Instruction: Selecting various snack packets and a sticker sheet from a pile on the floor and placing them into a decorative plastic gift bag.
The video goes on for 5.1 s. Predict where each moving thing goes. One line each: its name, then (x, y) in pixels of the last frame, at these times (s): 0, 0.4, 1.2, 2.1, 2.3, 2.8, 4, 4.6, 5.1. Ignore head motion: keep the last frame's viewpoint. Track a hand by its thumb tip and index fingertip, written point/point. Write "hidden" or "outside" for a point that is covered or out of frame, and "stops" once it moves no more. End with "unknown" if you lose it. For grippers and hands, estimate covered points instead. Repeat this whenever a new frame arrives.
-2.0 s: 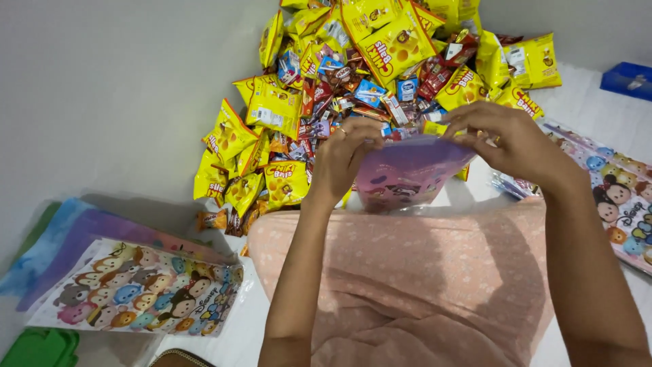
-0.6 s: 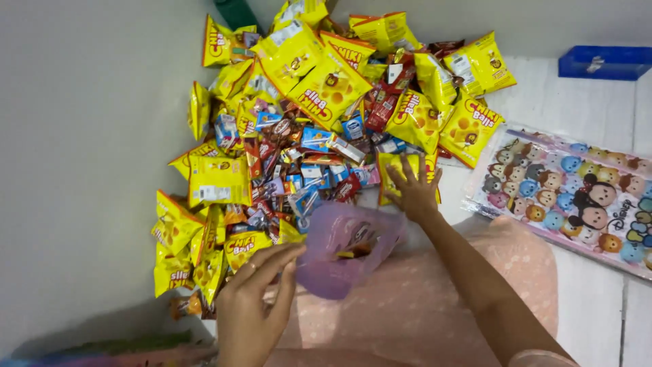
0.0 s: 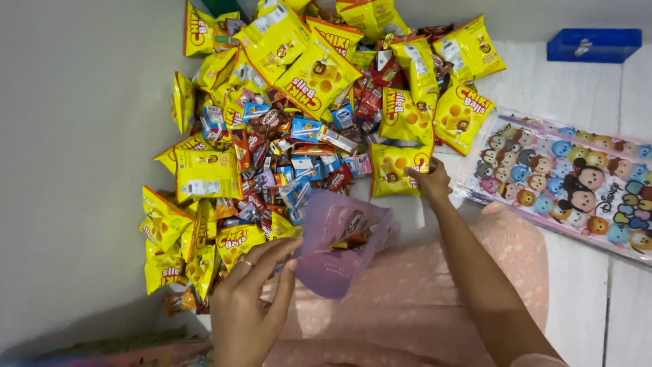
purple-pink cartoon gift bag: (341, 243) (339, 254) (319, 290) (356, 265) (275, 338) hidden outside outside outside
yellow Chiki Balls packet: (399, 169) (414, 161) (325, 272) hidden hidden hidden hidden hidden hidden
left hand: (291, 263)/(300, 239) (294, 273)/(301, 247) (304, 293)/(289, 257) (320, 221)/(329, 234) (235, 240)/(253, 250) unknown
right hand: (405, 168)/(431, 161) (422, 167)/(431, 160) (362, 246)/(339, 206) (384, 218)/(384, 206) (400, 206)/(408, 168) (387, 254)/(389, 246) (388, 256)/(391, 252) (454, 194)/(464, 186) (485, 179)/(483, 181)

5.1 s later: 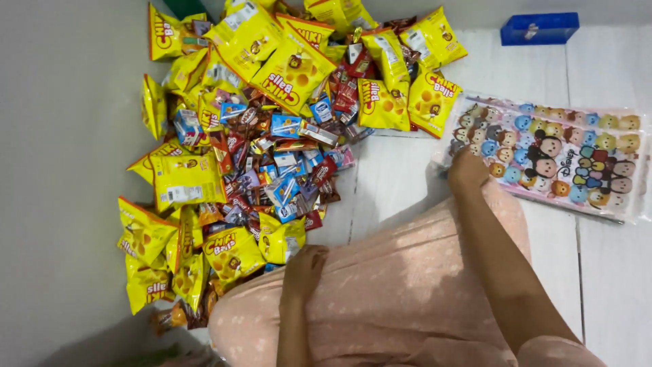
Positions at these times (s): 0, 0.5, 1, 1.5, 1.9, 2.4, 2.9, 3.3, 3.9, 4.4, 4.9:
Disney Tsum Tsum gift bag: (545, 158) (546, 163) (541, 172) (499, 155) (379, 203) (349, 254) (307, 199) (324, 170) (332, 171) stops
left hand: (323, 255)/(327, 250) (323, 255)/(326, 252) (322, 257)/(325, 251) (322, 257)/(325, 252) (310, 253)/(295, 220) (331, 249)/(331, 235) (299, 233)/(290, 213) (307, 230)/(279, 208) (337, 232)/(326, 217) (325, 237)/(326, 227) (321, 238)/(321, 224)
right hand: (463, 162)/(461, 165) (457, 164)/(464, 160) (450, 167)/(467, 154) (431, 181)/(437, 160) (365, 275)/(363, 276) (361, 318)/(355, 319) (366, 259)/(355, 263) (377, 201)/(372, 198) (375, 208)/(372, 200) (368, 212)/(365, 203) (363, 221)/(365, 200)

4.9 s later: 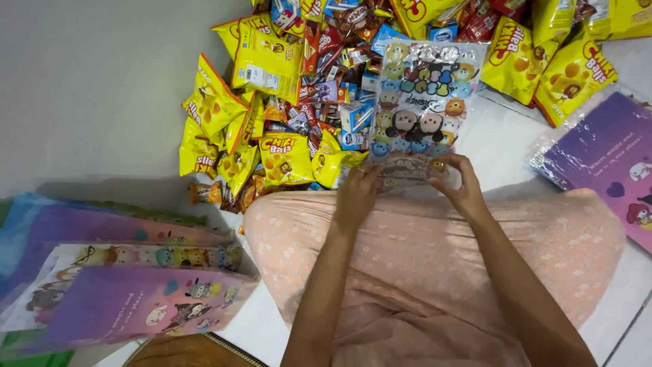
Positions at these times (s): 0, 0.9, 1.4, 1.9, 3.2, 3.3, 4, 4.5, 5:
small pink and blue snack packet: (357, 116) (360, 114) (416, 156) (394, 175) (396, 178) (395, 176) (405, 173) (400, 177) (395, 180)
small lilac snack packet: (301, 122) (301, 122) (301, 122) (301, 122) (301, 122) (297, 126) (386, 164) (403, 173) hidden
left hand: (377, 180)/(383, 166) (364, 124)/(347, 104) (417, 179)/(418, 137) (384, 186)/(391, 165) (342, 149)/(319, 132) (329, 144)/(304, 128) (407, 172)/(393, 151) (412, 165)/(405, 155) (328, 137)/(334, 127)
right hand: (427, 181)/(439, 160) (437, 183)/(427, 171) (439, 188)/(434, 165) (438, 191)/(433, 165) (431, 189)/(426, 165) (431, 189)/(426, 166) (431, 188)/(427, 166) (426, 188)/(426, 167) (424, 190)/(423, 171)

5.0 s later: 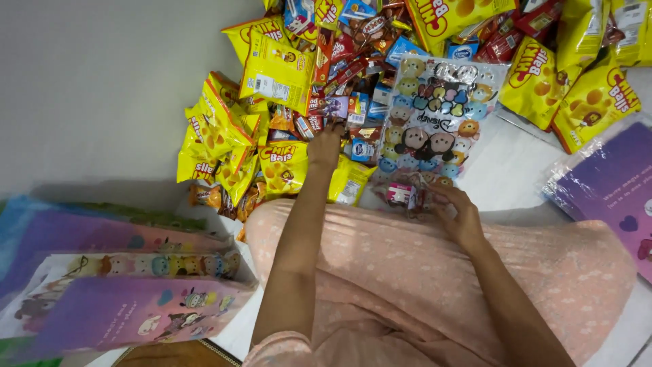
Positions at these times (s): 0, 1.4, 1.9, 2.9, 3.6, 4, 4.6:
brown and gold snack packet: (334, 131) (419, 195) (420, 196) hidden (420, 197) (420, 194) (419, 190)
small orange snack packet: (282, 120) (287, 123) (322, 132) hidden (435, 197) stops
small brown snack packet: hidden hidden hidden hidden (318, 128) (318, 128) (330, 118)
left hand: (334, 142)/(341, 132) (296, 129)/(284, 113) (314, 144)/(312, 136) (446, 190)/(449, 186) (321, 148)/(318, 136) (335, 140)/(328, 137) (338, 136)/(336, 125)

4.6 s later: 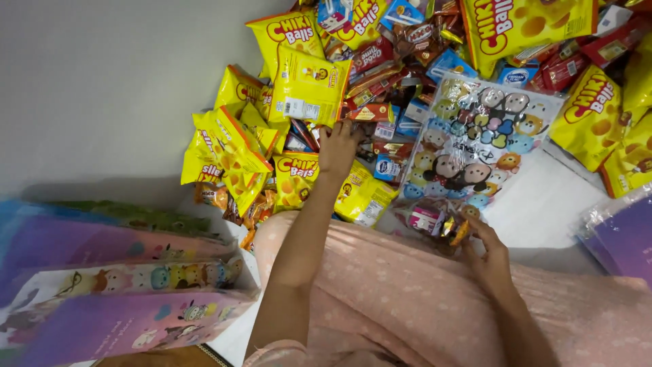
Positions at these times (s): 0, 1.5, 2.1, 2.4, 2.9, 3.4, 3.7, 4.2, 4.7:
Disney Tsum Tsum gift bag: (474, 151) (474, 153) (473, 155) (476, 147) (473, 153) (477, 158) (474, 157) (478, 167) (470, 158)
small pink and blue snack packet: (425, 219) (418, 214) (421, 216) (425, 212) (423, 215) (417, 212) (413, 211) (417, 214) (420, 218)
small brown snack packet: (357, 133) (503, 270) hidden hidden hidden hidden hidden hidden hidden
yellow Chiki Balls packet: (364, 196) (364, 196) (369, 191) (313, 92) (341, 145) stops
small pink candy: hidden hidden hidden (388, 234) (388, 225) (474, 236) hidden hidden hidden
left hand: (359, 146)/(359, 135) (496, 240)/(486, 233) (369, 221)/(361, 178) (295, 148)/(270, 128) (384, 228)/(383, 218) (471, 248)/(468, 238) (471, 233)/(471, 237) (447, 225)/(459, 224) (404, 210)/(410, 210)
right hand: (462, 240)/(465, 215) (471, 239)/(473, 217) (473, 241)/(473, 212) (473, 243)/(472, 214) (475, 247)/(474, 211) (471, 237)/(478, 231) (469, 242)/(476, 238) (474, 249)/(476, 241) (478, 243)/(477, 238)

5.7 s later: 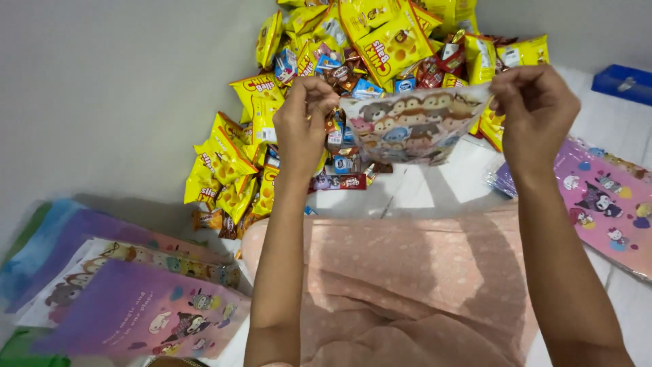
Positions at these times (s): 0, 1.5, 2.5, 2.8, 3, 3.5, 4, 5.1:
Disney Tsum Tsum gift bag: (413, 127) (381, 136) (407, 146) (415, 148) (415, 148) (416, 148) (412, 145) (426, 148)
left hand: (329, 98)/(330, 93) (393, 204)/(372, 184) (383, 201)/(374, 196) (379, 203)/(373, 193) (382, 212)/(373, 195) (375, 212)/(376, 209) (378, 208)/(377, 202) (382, 212)/(380, 206)
right hand: (497, 79)/(500, 81) (401, 199)/(408, 189) (418, 205)/(432, 203) (434, 198)/(441, 202) (425, 201)/(435, 185) (406, 218)/(414, 202) (407, 212)/(413, 195) (445, 216)/(454, 216)

